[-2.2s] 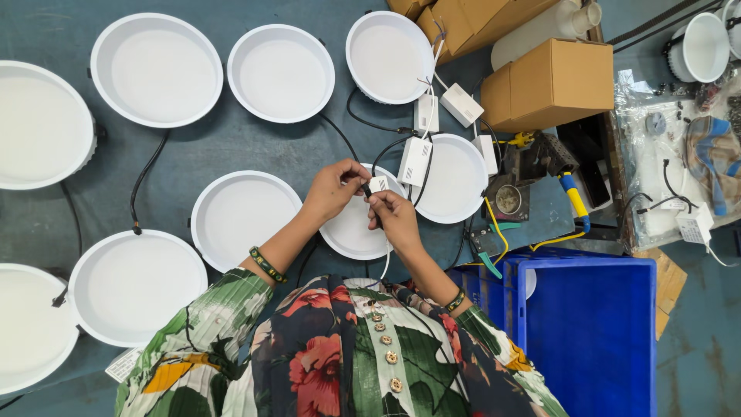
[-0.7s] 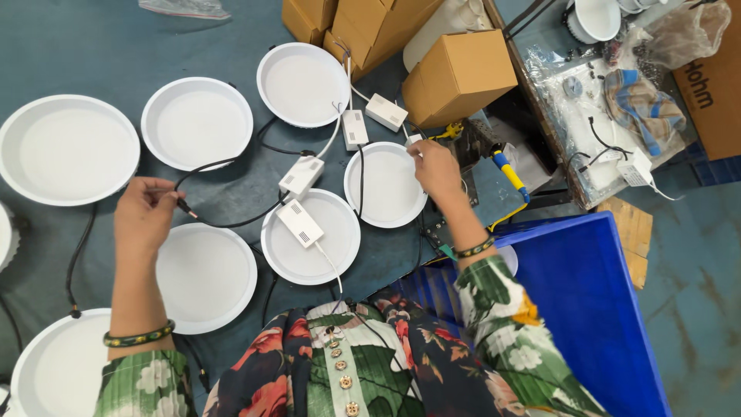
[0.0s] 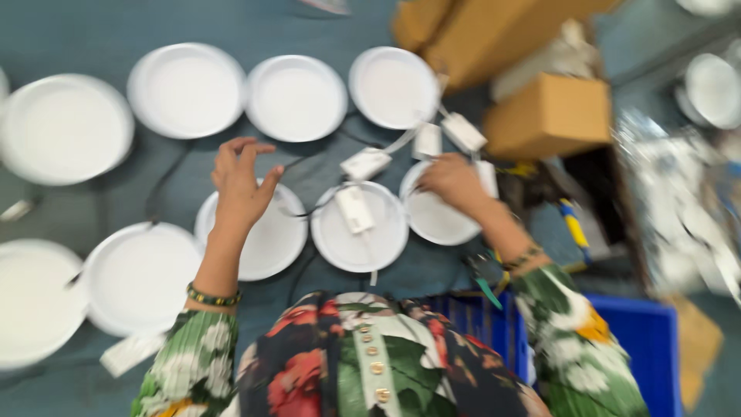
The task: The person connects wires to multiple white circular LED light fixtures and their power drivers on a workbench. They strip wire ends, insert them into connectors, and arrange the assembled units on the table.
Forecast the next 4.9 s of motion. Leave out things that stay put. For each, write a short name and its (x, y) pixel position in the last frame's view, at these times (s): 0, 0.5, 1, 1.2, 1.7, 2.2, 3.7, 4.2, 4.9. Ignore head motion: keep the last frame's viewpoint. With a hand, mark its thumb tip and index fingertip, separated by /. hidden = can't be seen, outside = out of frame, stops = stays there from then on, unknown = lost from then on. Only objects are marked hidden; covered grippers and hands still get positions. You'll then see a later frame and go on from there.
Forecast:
white LED driver with cable: (427, 141) (462, 165) (330, 260) (334, 262) (335, 264) (334, 264) (328, 261) (324, 262) (315, 264)
left hand: (280, 173)/(268, 152) (176, 196)/(175, 203) (262, 183)/(264, 180) (272, 189)/(272, 185) (279, 194)/(275, 188) (283, 194)/(278, 189) (295, 196)/(286, 188) (286, 197)/(278, 189) (193, 216)/(173, 204)
right hand: (429, 187)/(420, 188) (570, 65)/(552, 49) (304, 204)/(302, 205) (308, 206)/(307, 207) (303, 205)/(304, 205) (305, 209)/(309, 204) (302, 203)/(307, 198) (289, 211)/(297, 203) (493, 151)/(495, 144)

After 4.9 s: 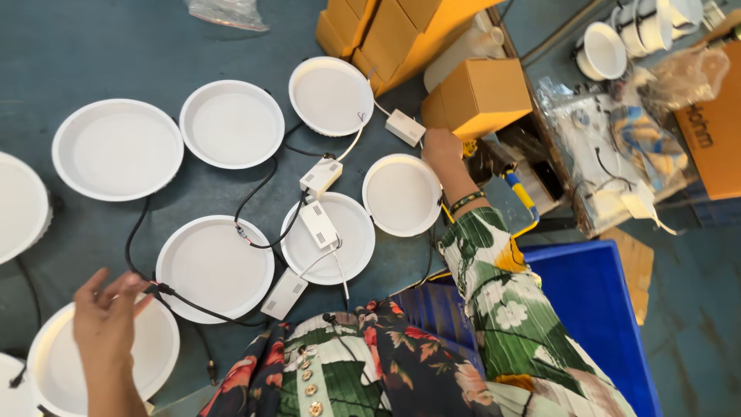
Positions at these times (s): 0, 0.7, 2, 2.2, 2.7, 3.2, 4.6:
white LED driver with cable: (404, 127) (375, 105) (122, 255) (133, 253) (128, 257) (143, 252) (119, 264)
left hand: (132, 280)/(105, 272) (349, 271)/(322, 217) (127, 345)/(135, 313) (68, 341)/(56, 318) (76, 303)/(97, 296) (127, 303)/(141, 287) (130, 301)/(129, 301)
right hand: (427, 146)/(428, 139) (426, 123)/(417, 121) (158, 329)/(148, 315) (168, 319)/(154, 305) (131, 335)/(135, 327) (153, 308)/(151, 308) (129, 318)/(133, 309)

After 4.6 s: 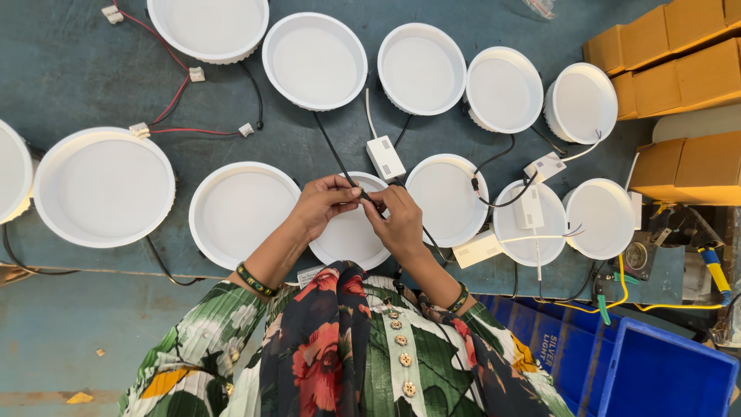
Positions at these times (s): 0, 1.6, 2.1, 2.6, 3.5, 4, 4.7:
white LED driver with cable: (386, 158) (331, 149) stops
left hand: (355, 189)/(351, 188) (225, 129)/(230, 134) unknown
right hand: (364, 202)/(372, 197) (561, 256)/(559, 253) (558, 265)/(566, 265) (561, 256)/(560, 258) (454, 289)/(443, 292) (348, 279)/(332, 281) (320, 253)/(311, 242)

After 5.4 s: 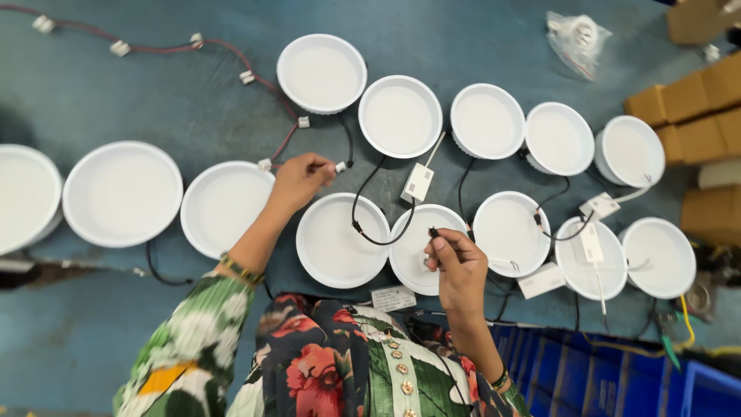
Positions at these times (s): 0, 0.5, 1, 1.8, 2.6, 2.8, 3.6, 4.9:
white LED driver with cable: hidden hidden (423, 237) (419, 241) (421, 245) (421, 246) (423, 250) (406, 242)
round white LED light fixture: (322, 73) (322, 73) (305, 122) (306, 125) (308, 126) (308, 126) (310, 126) (308, 92)
left hand: (334, 166)/(332, 166) (364, 156)/(360, 158) (335, 184)/(341, 184) (334, 191)/(341, 191) (337, 190)/(342, 190) (337, 191)/(343, 190) (344, 186)/(350, 190) (307, 115)/(330, 128)
right hand: (438, 241)/(434, 233) (409, 234)/(413, 222) (344, 199)/(351, 196) (340, 208)/(347, 201) (356, 200)/(348, 211) (355, 202)/(347, 213) (359, 200)/(350, 210) (386, 221)/(388, 218)

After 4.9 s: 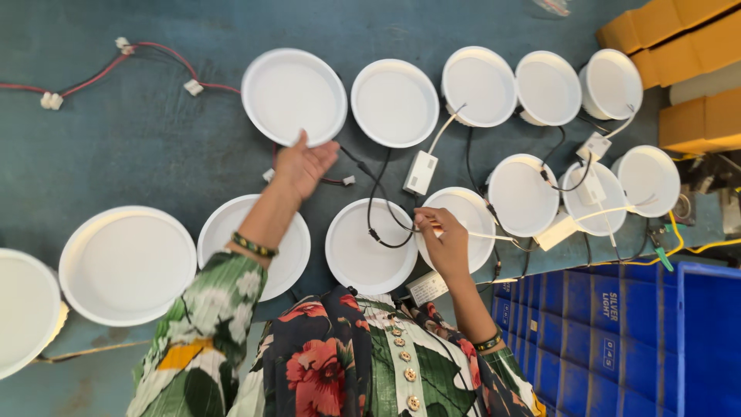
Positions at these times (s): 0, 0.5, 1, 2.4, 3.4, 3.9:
white LED driver with cable: (435, 227) (267, 149) stops
round white LED light fixture: (294, 97) (281, 67) stops
red and black wire with white connectors: (193, 87) (191, 61) (127, 75) (167, 265) outside outside
left hand: (303, 124)/(327, 131) (300, 155)/(297, 132) (159, 116)/(159, 118) (217, 267)/(213, 256) (524, 247)/(533, 240) (592, 153)/(591, 145)
right hand: (418, 215)/(417, 211) (468, 247)/(482, 215) (477, 217)/(478, 193) (310, 213)/(315, 192) (551, 298)/(538, 290) (557, 239)/(545, 233)

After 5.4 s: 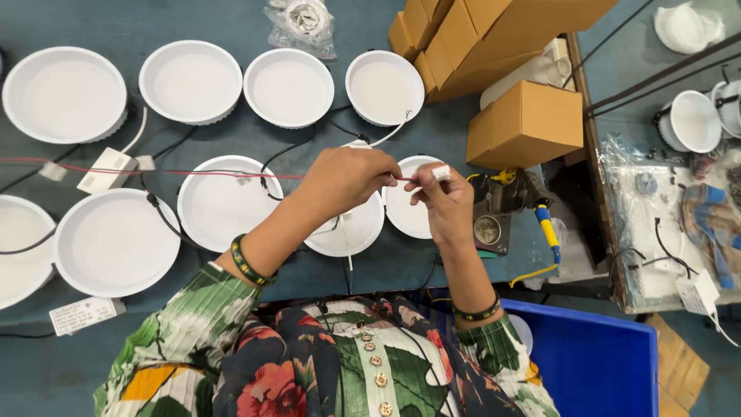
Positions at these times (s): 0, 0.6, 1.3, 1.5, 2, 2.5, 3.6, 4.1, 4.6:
white LED driver with cable: (340, 198) (340, 198) (340, 198) (340, 198) (340, 198) (342, 212) (351, 140) (351, 140) (359, 148)
white LED driver with cable: (357, 145) (357, 145) (384, 149) (409, 147) (327, 131) (205, 153) stops
red and black wire with white connectors: (145, 169) (142, 184) (170, 184) (142, 176) (209, 189) (164, 183) (164, 175) (179, 178) (187, 176)
left hand: (395, 181)/(395, 175) (328, 183)/(317, 153) (366, 144)/(365, 150) (398, 137)/(396, 142) (287, 105)/(296, 108) (319, 204)/(345, 210) (368, 198)/(380, 189) (385, 211)/(385, 208) (409, 187)/(409, 185)
right hand: (427, 173)/(421, 175) (442, 200)/(433, 204) (436, 210)/(431, 209) (440, 228)/(429, 219) (439, 228)/(424, 222) (433, 215)/(415, 210) (426, 219)/(427, 220) (435, 221)/(435, 216) (416, 210)/(432, 188)

